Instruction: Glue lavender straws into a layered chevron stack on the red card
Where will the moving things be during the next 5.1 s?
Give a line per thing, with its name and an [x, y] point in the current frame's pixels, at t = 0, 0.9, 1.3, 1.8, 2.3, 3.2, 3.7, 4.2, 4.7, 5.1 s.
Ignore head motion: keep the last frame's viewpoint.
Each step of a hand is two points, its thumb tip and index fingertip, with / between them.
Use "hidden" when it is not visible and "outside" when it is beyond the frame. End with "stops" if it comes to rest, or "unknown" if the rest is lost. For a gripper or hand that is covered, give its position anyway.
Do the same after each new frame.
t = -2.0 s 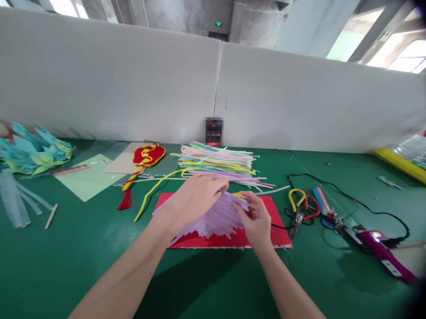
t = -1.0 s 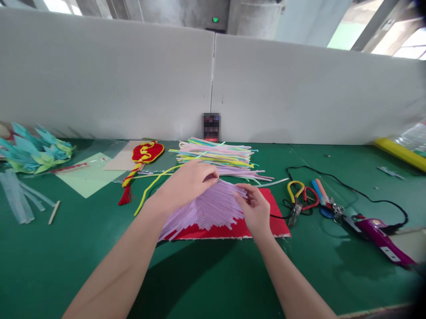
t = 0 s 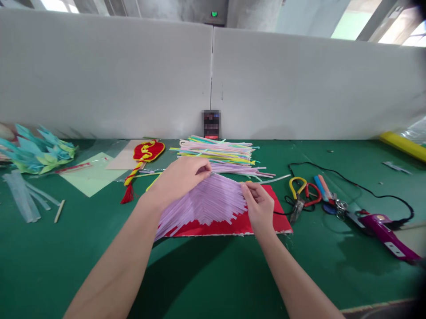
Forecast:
left hand: [208, 172]/[209, 177] [210, 174]/[212, 178] [203, 162]/[208, 169] [201, 161]/[201, 167] [204, 167]/[202, 172] [206, 171]/[208, 170] [213, 173]/[211, 176] [210, 173]/[208, 175] stops
right hand: [244, 186]/[241, 187] [241, 186]/[242, 184] [237, 188]/[237, 184] [245, 184]/[245, 181] [244, 185]/[245, 181] [240, 192]/[240, 189] [236, 192]/[240, 181] [231, 195]/[231, 188] [240, 187]/[234, 189] [239, 187]/[237, 192]

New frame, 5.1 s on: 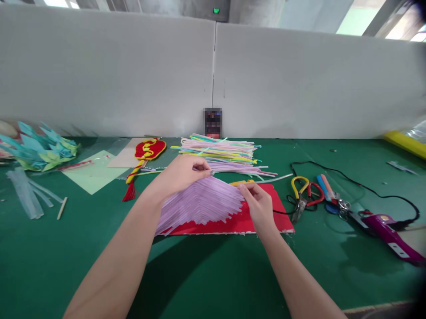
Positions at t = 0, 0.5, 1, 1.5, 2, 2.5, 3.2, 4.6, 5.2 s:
lavender straw chevron stack: [204, 200] [204, 200] [203, 199] [204, 202] [203, 202] [203, 206] [200, 202] [201, 208] [201, 208]
left hand: [211, 173]/[209, 176] [211, 172]/[209, 175] [210, 171]/[208, 173] [211, 172]/[210, 174] [211, 172]/[210, 175] [215, 182]/[214, 185] [208, 177]/[206, 180] [211, 184]/[210, 188] [211, 186]/[211, 189]
right hand: [241, 186]/[239, 191] [244, 184]/[244, 187] [273, 177]/[266, 180] [259, 184]/[249, 191] [238, 189]/[234, 190] [237, 188]/[235, 189] [237, 189]/[235, 190] [233, 192]/[232, 193] [233, 192]/[233, 193]

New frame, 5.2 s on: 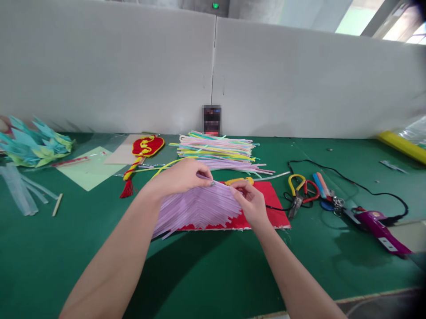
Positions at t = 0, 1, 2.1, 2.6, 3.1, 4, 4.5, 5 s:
lavender straw chevron stack: [200, 205] [200, 208] [201, 213] [195, 208] [200, 210] [202, 211] stops
left hand: [210, 183]/[210, 186] [210, 185]/[210, 188] [211, 186]/[212, 189] [211, 180]/[210, 184] [213, 182]/[213, 186] [225, 178]/[225, 182] [225, 181]/[226, 186] [223, 181]/[223, 187]

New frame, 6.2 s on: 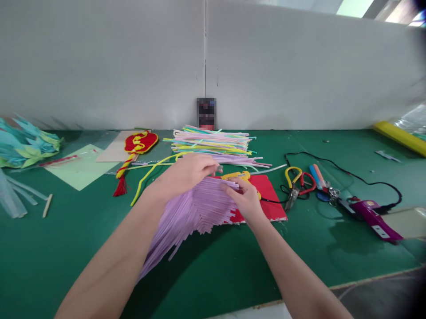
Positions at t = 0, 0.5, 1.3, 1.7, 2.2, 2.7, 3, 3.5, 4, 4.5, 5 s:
lavender straw chevron stack: [196, 206] [196, 200] [202, 187] [201, 179] [204, 175] [205, 175] [205, 176] [207, 174] [196, 117] [196, 186] [189, 182]
left hand: [216, 168]/[217, 176] [206, 171]/[205, 179] [202, 155]/[200, 160] [200, 157]/[195, 159] [199, 152]/[198, 146] [198, 155]/[199, 143] [197, 155]/[199, 143] [199, 156]/[193, 163] [176, 141]/[187, 134] [188, 206]/[191, 188] [183, 197]/[188, 183]
right hand: [222, 185]/[223, 187] [231, 177]/[230, 179] [232, 178]/[229, 180] [232, 177]/[231, 176] [235, 176]/[236, 174] [235, 175]/[237, 173] [236, 175]/[238, 171] [238, 174]/[240, 172] [261, 165]/[253, 162] [247, 186]/[249, 182] [249, 185]/[248, 185]

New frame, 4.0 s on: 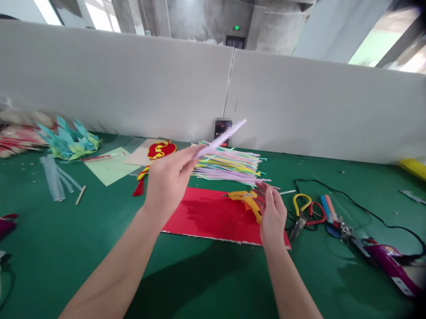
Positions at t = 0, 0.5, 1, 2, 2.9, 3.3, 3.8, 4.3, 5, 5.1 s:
lavender straw chevron stack: [216, 143] [205, 198] [199, 193] [202, 198] stops
yellow hot glue gun: [248, 200] [251, 201] [248, 198] [275, 196] [279, 198] stops
left hand: [198, 160]/[207, 154] [195, 216]/[200, 199] [192, 206]/[198, 194] [194, 212]/[199, 195] [210, 227]/[210, 204] [210, 227]/[209, 204] unknown
right hand: [268, 189]/[261, 184] [253, 206]/[256, 203] [255, 206]/[254, 205] [278, 200]/[278, 196] [236, 211]/[231, 204] [224, 200]/[225, 197] [228, 195]/[229, 198] [237, 191]/[237, 194] [230, 194]/[231, 198] [229, 195]/[230, 199]

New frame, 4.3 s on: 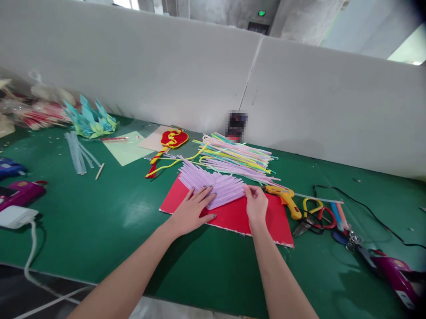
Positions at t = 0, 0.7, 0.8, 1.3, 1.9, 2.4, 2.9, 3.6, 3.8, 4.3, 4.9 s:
lavender straw chevron stack: [211, 188] [209, 186] [210, 186] [211, 187] [211, 188] [212, 188] [212, 187] [213, 187] [213, 185] [212, 183] [216, 134]
right hand: [246, 185]/[245, 188] [239, 187]/[239, 191] [237, 188]/[238, 192] [247, 187]/[246, 189] [260, 185]/[253, 188] [254, 186]/[251, 189] [276, 185]/[272, 189] [282, 185]/[274, 189] [277, 184]/[270, 187] [273, 184]/[264, 186] [278, 184]/[268, 187]

